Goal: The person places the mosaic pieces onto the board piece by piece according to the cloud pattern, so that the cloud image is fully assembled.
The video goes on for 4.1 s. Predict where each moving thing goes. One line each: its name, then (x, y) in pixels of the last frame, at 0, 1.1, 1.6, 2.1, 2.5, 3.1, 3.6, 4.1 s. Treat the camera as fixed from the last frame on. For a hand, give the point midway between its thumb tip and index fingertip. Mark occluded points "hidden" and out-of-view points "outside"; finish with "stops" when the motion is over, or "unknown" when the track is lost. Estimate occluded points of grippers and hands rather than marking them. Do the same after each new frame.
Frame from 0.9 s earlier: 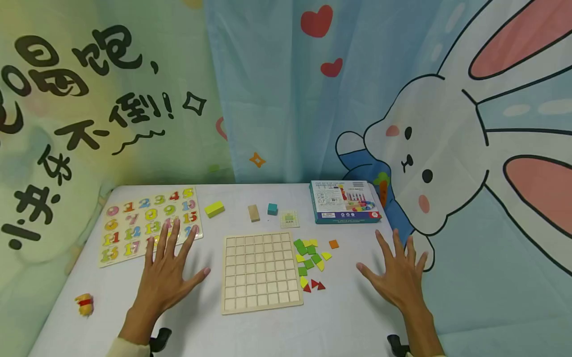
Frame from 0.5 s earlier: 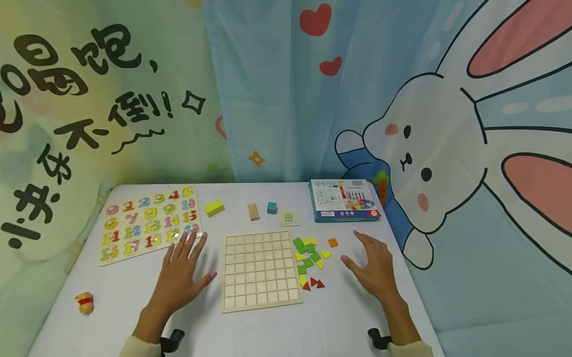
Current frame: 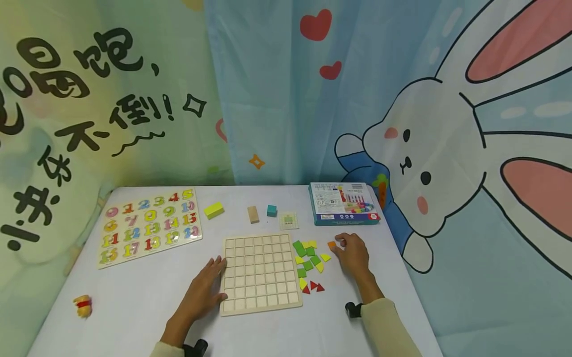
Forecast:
orange square tile: (333, 245) (262, 248) stops
yellow quarter-circle tile: (307, 245) (307, 245) (307, 245) (306, 245) (306, 245) (304, 244) (276, 247) (266, 249)
right hand: (340, 242) (270, 244) (268, 245) (297, 239) (313, 244) (312, 242) (285, 244) (276, 246)

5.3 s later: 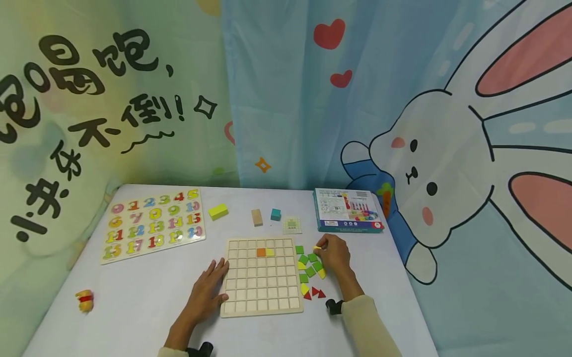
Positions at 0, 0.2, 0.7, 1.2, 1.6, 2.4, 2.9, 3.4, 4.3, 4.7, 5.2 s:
yellow quarter-circle tile: (317, 249) (316, 248) (298, 249) (282, 259) stops
yellow quarter-circle tile: (329, 263) (329, 263) (329, 263) (329, 263) (329, 263) (328, 264) (327, 263) (307, 261) (280, 269) stops
right hand: (322, 247) (321, 244) (302, 248) (290, 256) (289, 257) (335, 258) (333, 261) (312, 257) (289, 264) (304, 260) (329, 268)

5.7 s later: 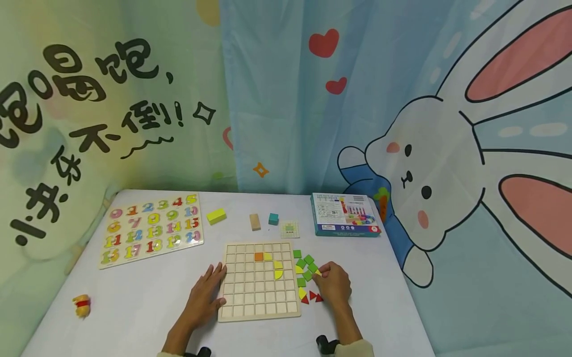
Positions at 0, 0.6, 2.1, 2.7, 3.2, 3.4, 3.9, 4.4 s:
yellow quarter-circle tile: (318, 273) (300, 270) (249, 257) stops
right hand: (323, 270) (308, 267) (259, 250) (265, 256) (303, 262) (305, 263) stops

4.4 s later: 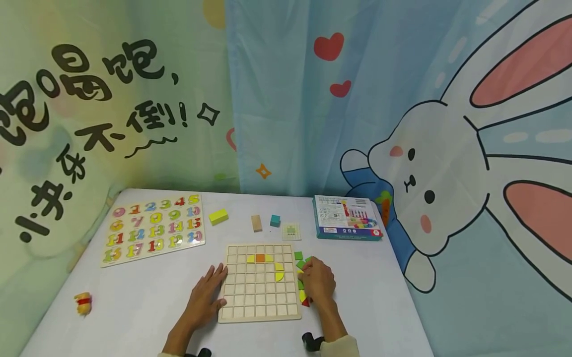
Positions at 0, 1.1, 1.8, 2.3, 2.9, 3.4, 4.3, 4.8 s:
yellow quarter-circle tile: (299, 272) (271, 279) (266, 284) (259, 280) (250, 267) (241, 266) stops
right hand: (307, 268) (280, 273) (271, 278) (267, 275) (258, 261) (250, 259) (249, 264) (253, 265)

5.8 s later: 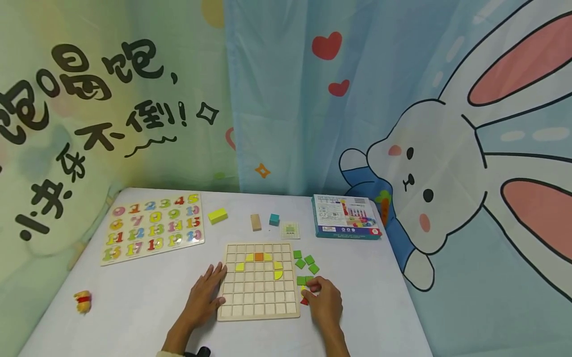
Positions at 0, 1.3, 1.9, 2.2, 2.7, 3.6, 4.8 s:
yellow quarter-circle tile: (306, 292) (278, 270) (248, 271) (241, 275) stops
green square tile: (298, 254) (298, 254) (298, 254) (298, 254) (298, 254) (297, 253) (272, 259)
right hand: (311, 286) (285, 266) (256, 265) (249, 271) (249, 270) (304, 250) (281, 253)

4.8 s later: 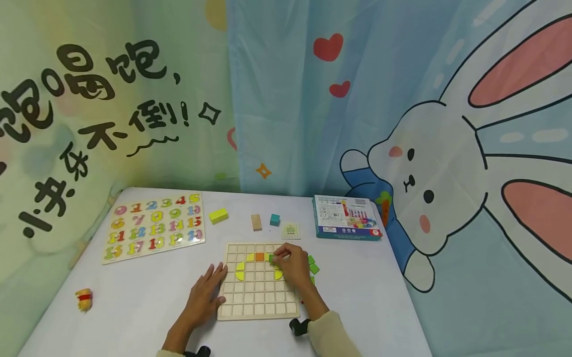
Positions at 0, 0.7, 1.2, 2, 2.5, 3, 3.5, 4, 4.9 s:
green square tile: (273, 259) (250, 265) stops
green square tile: (300, 263) (300, 263) (300, 263) (301, 262) (284, 261) (259, 266) stops
right hand: (281, 253) (259, 261) (271, 258) (305, 258) (290, 254) (268, 259) (270, 260) (308, 251) (311, 253)

